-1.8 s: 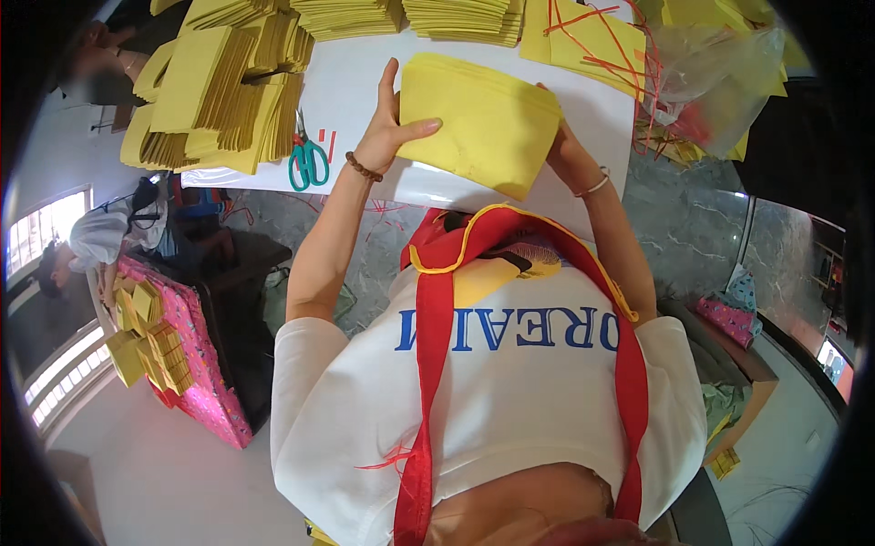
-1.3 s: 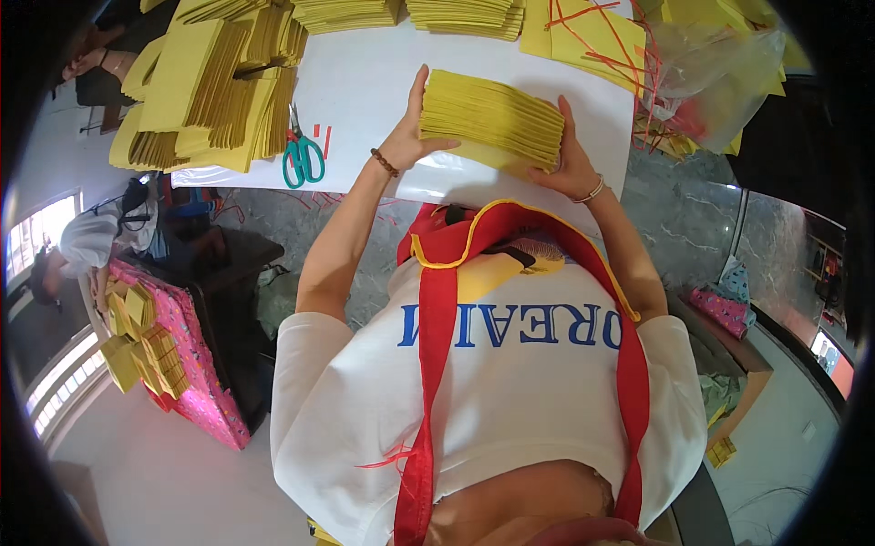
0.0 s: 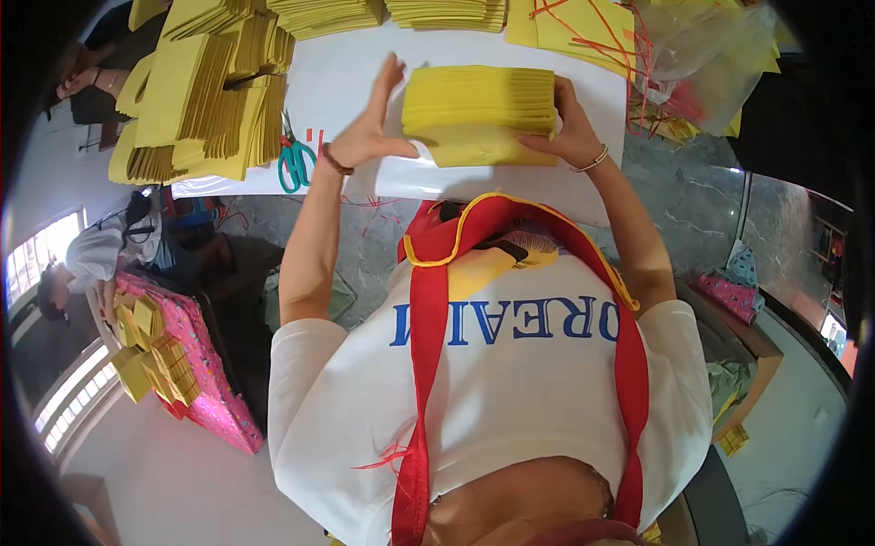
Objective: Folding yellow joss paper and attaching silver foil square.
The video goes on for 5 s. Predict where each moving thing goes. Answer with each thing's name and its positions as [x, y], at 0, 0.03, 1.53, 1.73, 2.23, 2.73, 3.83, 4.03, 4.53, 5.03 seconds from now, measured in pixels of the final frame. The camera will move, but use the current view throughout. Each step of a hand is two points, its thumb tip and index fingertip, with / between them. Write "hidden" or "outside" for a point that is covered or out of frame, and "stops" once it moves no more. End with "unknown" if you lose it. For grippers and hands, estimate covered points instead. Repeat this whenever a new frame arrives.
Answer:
stack of folded yellow joss paper: [480, 113] [477, 115] [449, 107] [465, 118] [463, 112] [446, 108] [474, 98] stops
left hand: [428, 151]/[407, 65] [422, 148]/[395, 50] [500, 153]/[514, 143] [499, 128]/[500, 93] [494, 137]/[460, 23] [447, 137]/[427, 45] [463, 147]/[429, 58] [448, 125]/[400, 33] [461, 125]/[491, 43] [460, 127]/[488, 56]
right hand: [518, 140]/[533, 76] [518, 140]/[533, 76] [495, 139]/[506, 71] [496, 139]/[505, 74] [479, 128]/[487, 62] [470, 131]/[466, 59] [492, 134]/[513, 63] [491, 132]/[511, 64] [485, 138]/[509, 59] [481, 141]/[501, 73]

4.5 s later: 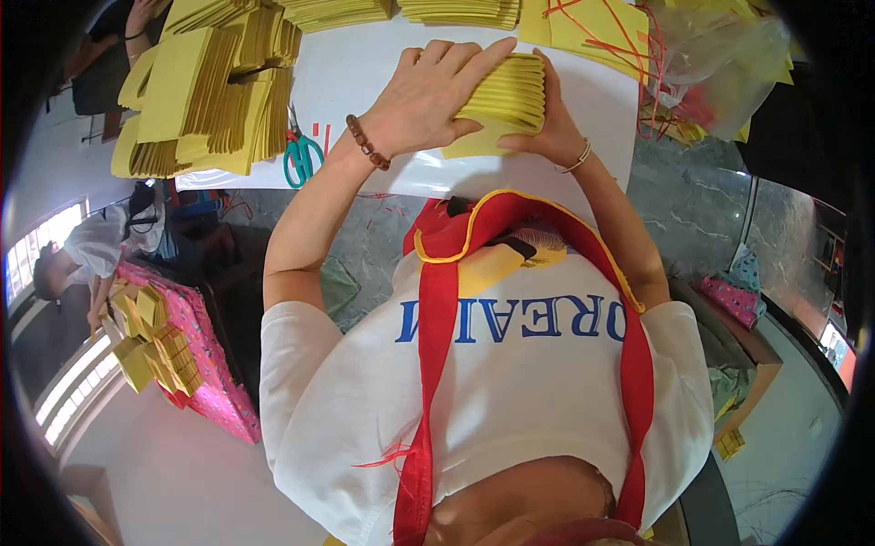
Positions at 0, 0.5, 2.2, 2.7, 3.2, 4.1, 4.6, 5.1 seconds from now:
stack of folded yellow joss paper: [492, 101] [493, 96] [485, 131] [502, 88] [517, 99] [499, 102] stops
stack of folded yellow joss paper: [186, 85] [186, 85] [186, 85] [186, 85] [186, 85] [198, 74] stops
left hand: [473, 125]/[508, 44] [473, 127]/[504, 56] [456, 39]/[465, 14] [395, 80]/[437, 83] [477, 84]/[464, 58] [169, 101]/[155, 91] [181, 102]/[174, 94] [145, 105]/[148, 86]
right hand: [497, 139]/[523, 58] [492, 141]/[514, 72] [522, 105]/[537, 40] [571, 105]/[545, 98] [569, 110]/[556, 104] [278, 95]/[283, 78] [191, 63]/[214, 72] [191, 71]/[206, 66]

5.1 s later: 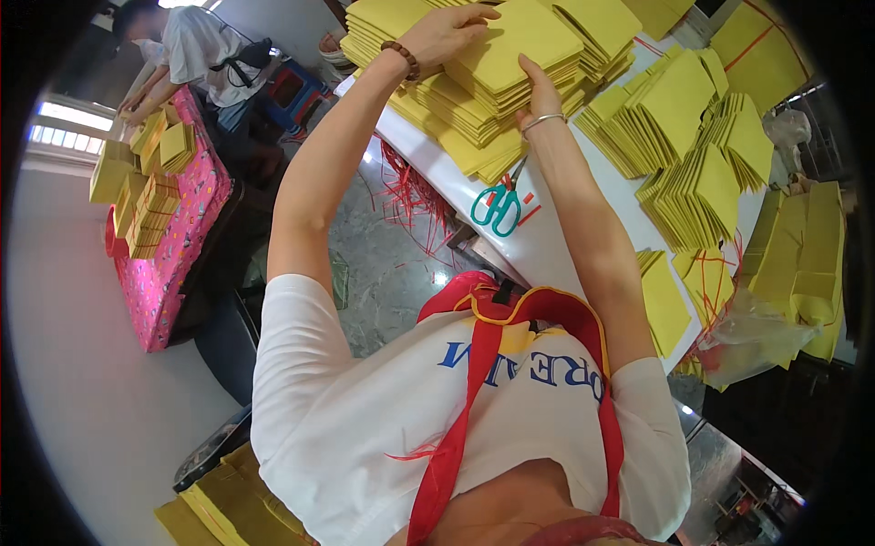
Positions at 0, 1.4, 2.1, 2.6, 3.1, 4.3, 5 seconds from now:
stack of folded yellow joss paper: [511, 55] [579, 237] [636, 230] [699, 311] [686, 315] [704, 332] [737, 364]
red plastic string: [714, 277] [714, 277] [714, 277] [714, 277] [714, 277] [714, 277] [731, 262]
left hand: [492, 24]/[495, 12] [544, 252]/[567, 199] [596, 271]/[571, 171] [692, 260]/[686, 258] [686, 262]/[678, 264] [676, 317]/[694, 304] [718, 310]/[734, 295]
right hand: [521, 52]/[519, 58] [558, 262]/[580, 240] [636, 250]/[630, 224] [719, 354]/[717, 330] [701, 342]/[693, 329] [688, 330]/[681, 317] [746, 290]/[745, 289]

